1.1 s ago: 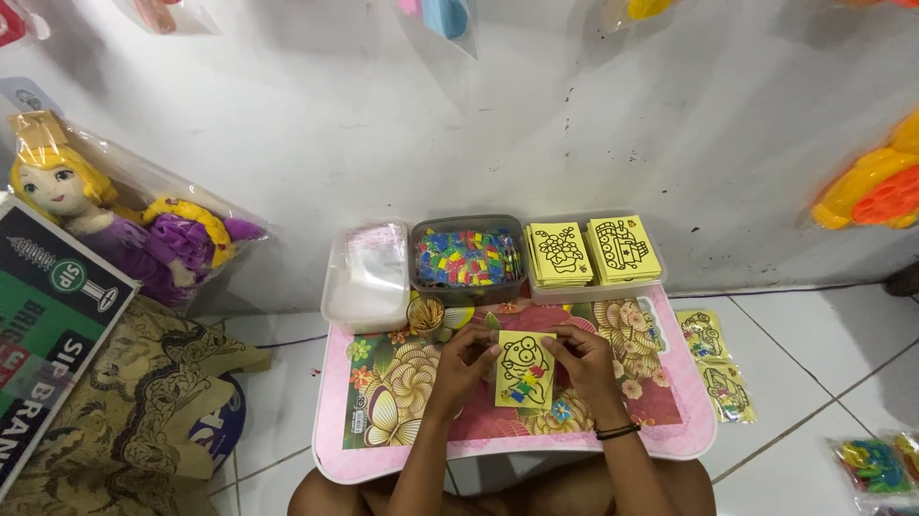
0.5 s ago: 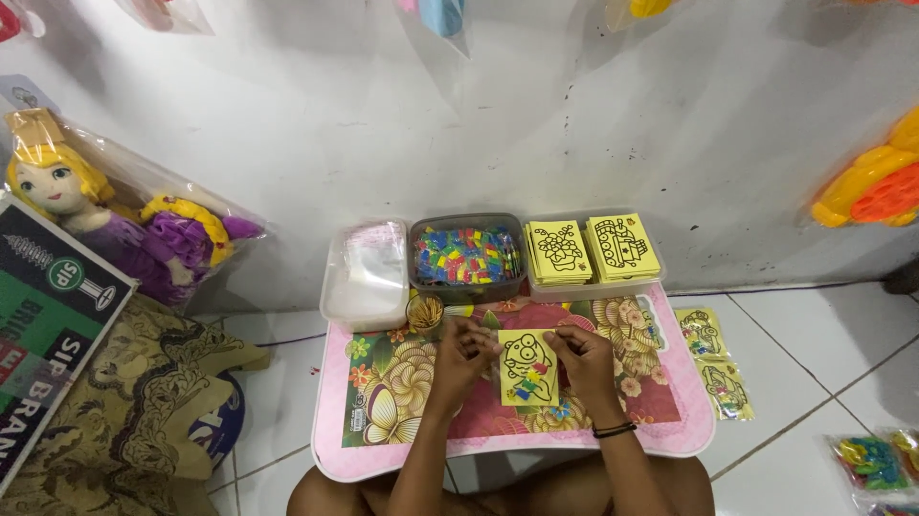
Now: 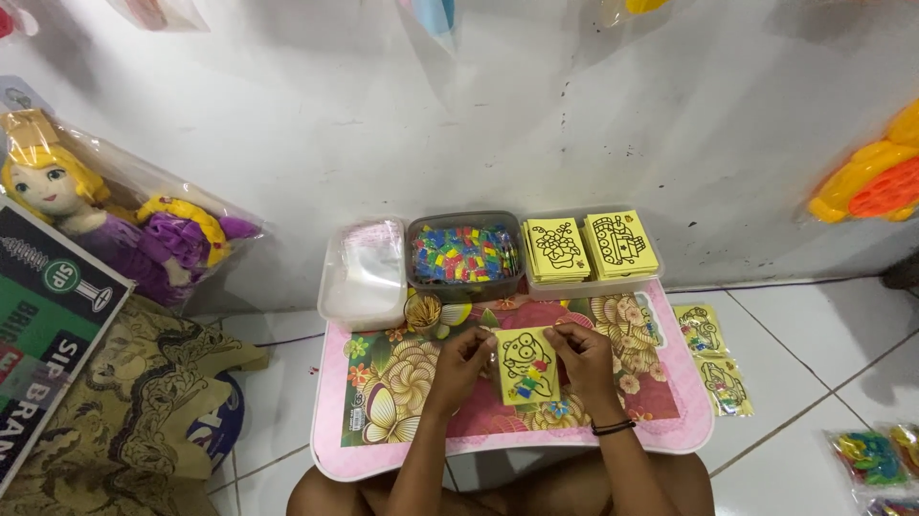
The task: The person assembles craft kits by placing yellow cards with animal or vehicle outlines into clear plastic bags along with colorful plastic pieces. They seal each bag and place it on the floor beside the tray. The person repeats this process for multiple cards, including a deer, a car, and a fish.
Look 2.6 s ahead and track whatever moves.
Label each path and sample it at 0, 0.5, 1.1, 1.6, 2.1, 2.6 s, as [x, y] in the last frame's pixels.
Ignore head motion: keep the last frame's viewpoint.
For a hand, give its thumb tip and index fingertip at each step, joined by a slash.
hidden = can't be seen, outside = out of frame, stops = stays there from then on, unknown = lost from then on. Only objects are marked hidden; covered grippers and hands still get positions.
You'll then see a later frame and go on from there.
clear bag with yellow picture card and colorful pieces: [526, 365] [521, 349] [519, 354] [523, 351] [525, 349] [525, 343]
right hand: [545, 331]/[545, 341] [547, 333]/[544, 340] [546, 344]/[552, 341] [551, 338]/[555, 334] [552, 338]/[549, 330] [553, 335]/[550, 323]

